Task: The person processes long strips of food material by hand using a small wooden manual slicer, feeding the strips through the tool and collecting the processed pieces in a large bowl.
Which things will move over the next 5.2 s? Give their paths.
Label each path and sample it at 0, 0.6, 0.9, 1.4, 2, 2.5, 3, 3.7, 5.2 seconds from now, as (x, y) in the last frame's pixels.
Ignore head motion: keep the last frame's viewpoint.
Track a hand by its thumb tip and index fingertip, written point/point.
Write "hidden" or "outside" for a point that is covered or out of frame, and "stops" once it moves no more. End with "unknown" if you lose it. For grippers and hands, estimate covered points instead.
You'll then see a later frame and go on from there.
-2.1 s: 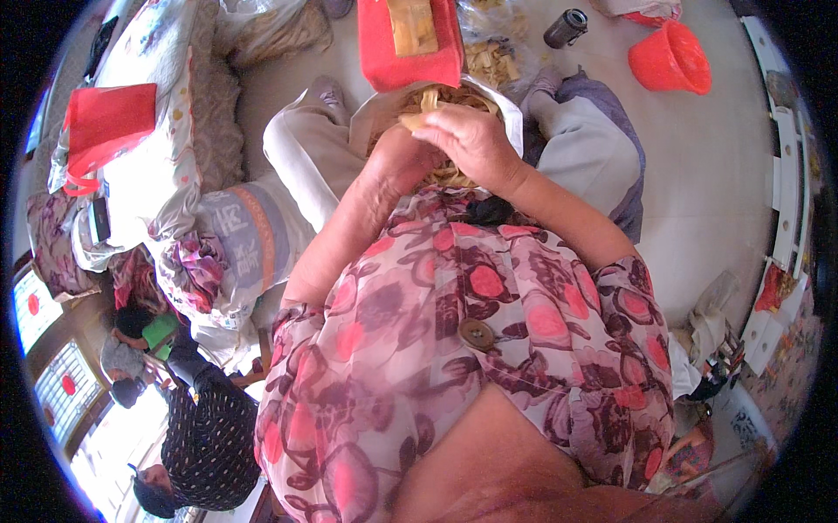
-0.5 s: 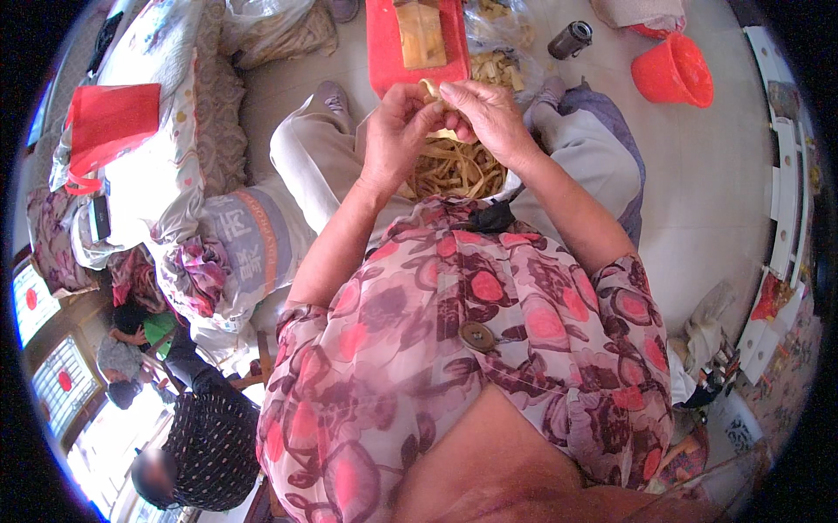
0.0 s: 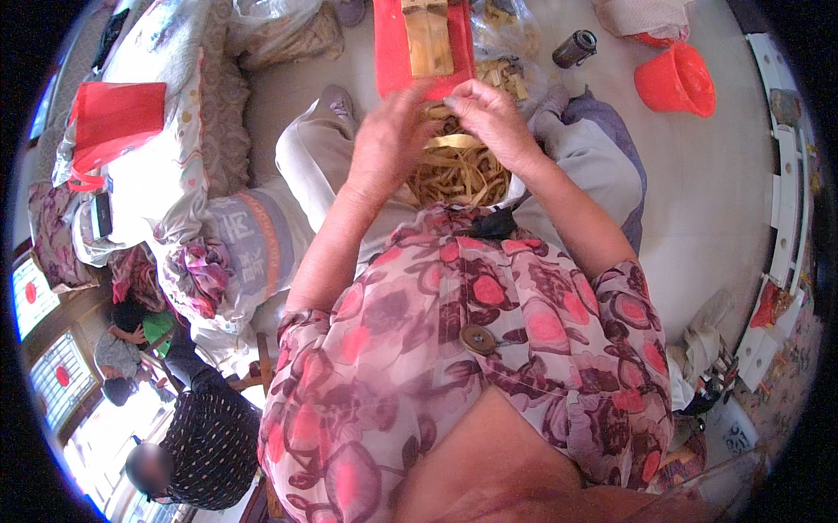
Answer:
long pale yellow food strip: (448, 131) (421, 92) (435, 65) (446, 55) (421, 78) (426, 102) (423, 118) (425, 120) (444, 89)
left hand: (422, 117)/(419, 103) (410, 94)/(405, 92) (410, 73)/(406, 60) (408, 52)/(406, 49) (405, 74)/(419, 69) (407, 86)/(420, 88) (442, 145)/(442, 131) (408, 116)/(420, 95) (417, 101)/(414, 97)
right hand: (446, 100)/(447, 103) (435, 92)/(441, 89) (453, 61)/(458, 63) (447, 51)/(457, 51) (435, 81)/(430, 98) (420, 115)/(419, 119) (429, 120)/(430, 111) (432, 95)/(428, 105) (466, 72)/(468, 81)

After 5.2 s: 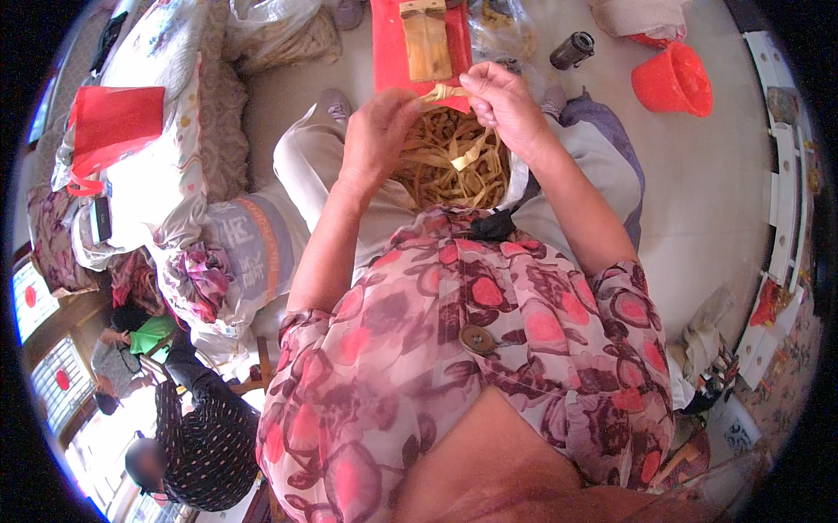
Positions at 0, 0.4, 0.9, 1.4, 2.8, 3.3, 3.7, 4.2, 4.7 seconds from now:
long pale yellow food strip: (445, 93) (434, 144) (432, 76) (434, 51) (421, 105) (423, 100) (447, 88) (433, 109) (435, 66)
left hand: (418, 105)/(415, 101) (419, 129)/(418, 116) (413, 84)/(421, 77) (412, 56)/(408, 54) (413, 103)/(419, 89) (415, 93)/(422, 93) (406, 92)/(405, 91) (423, 114)/(419, 108) (412, 68)/(419, 64)
right hand: (467, 76)/(469, 85) (432, 126)/(440, 137) (445, 78)/(451, 94) (444, 48)/(452, 63) (431, 107)/(433, 114) (434, 98)/(426, 109) (473, 63)/(465, 78) (437, 106)/(441, 105) (451, 65)/(456, 69)

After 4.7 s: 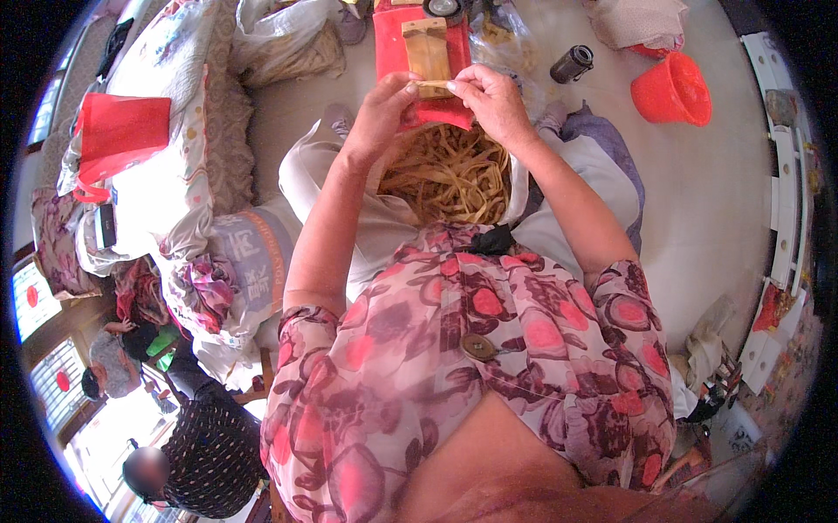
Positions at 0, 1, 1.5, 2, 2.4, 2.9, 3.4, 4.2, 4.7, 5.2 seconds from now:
long pale yellow food strip: (435, 85) (418, 128) (520, 164) (622, 207) (431, 141) (477, 185) (444, 139) (442, 143) (439, 131) (454, 121)
left hand: (413, 87)/(420, 83) (471, 184)/(472, 147) (497, 196)/(498, 178) (480, 193)/(472, 196) (245, 173)/(290, 182) (443, 175)/(442, 171) (448, 146)/(464, 146) (433, 138)/(447, 133) (434, 133)/(438, 135) (419, 124)/(412, 109)
right hand: (450, 84)/(456, 88) (439, 129)/(445, 122) (594, 110)/(561, 133) (811, 236)/(809, 218) (669, 122)/(646, 115) (485, 140)/(483, 133) (450, 139)/(454, 143) (449, 135)/(450, 134) (452, 129)/(441, 134) (476, 113)/(474, 120)

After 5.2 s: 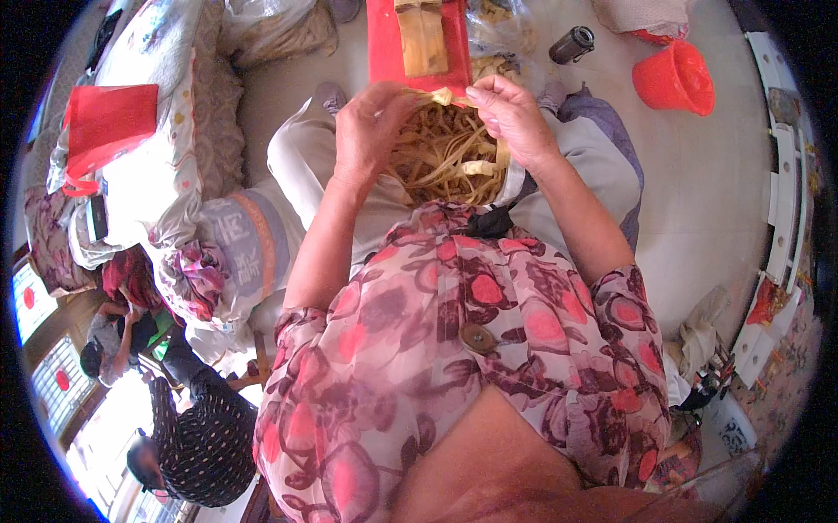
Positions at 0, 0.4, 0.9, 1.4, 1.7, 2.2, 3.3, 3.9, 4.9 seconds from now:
long pale yellow food strip: (448, 98) (434, 128) (428, 78) (434, 46) (445, 55) (403, 122) (406, 111) (415, 92) (439, 167)
left hand: (411, 101)/(404, 86) (417, 133)/(422, 118) (407, 82)/(411, 77) (410, 51)/(408, 54) (408, 65)/(398, 66) (411, 112)/(430, 110) (402, 109)/(412, 100) (394, 95)/(396, 95) (410, 175)/(405, 172)
right hand: (472, 90)/(469, 97) (440, 129)/(446, 133) (445, 84)/(449, 91) (443, 43)/(447, 52) (455, 53)/(461, 61) (413, 130)/(414, 122) (417, 129)/(411, 119) (493, 72)/(471, 90) (466, 171)/(466, 172)

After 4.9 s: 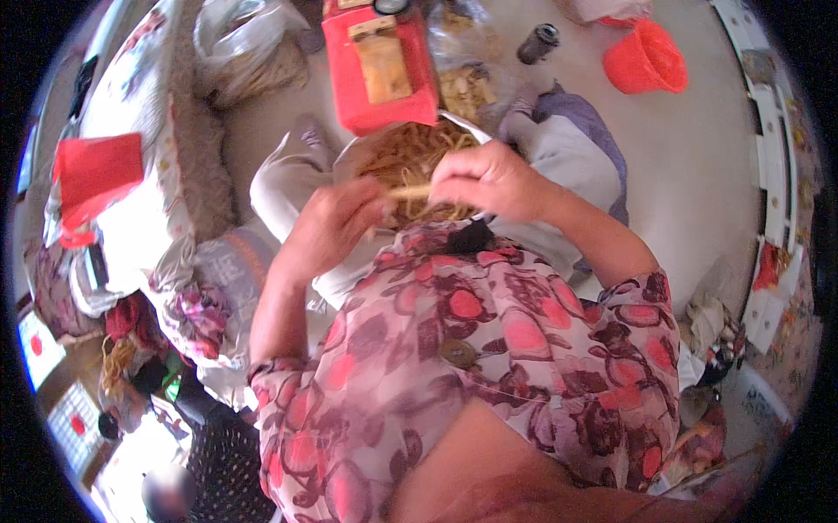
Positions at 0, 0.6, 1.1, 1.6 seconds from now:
long pale yellow food strip: (411, 192) (390, 88) (403, 79) (372, 157)
left hand: (385, 204)/(380, 201) (368, 93)/(369, 87) (372, 79)/(365, 77) (380, 143)/(414, 142)
right hand: (437, 192)/(438, 193) (408, 85)/(419, 93) (405, 70)/(416, 77) (387, 159)/(386, 147)

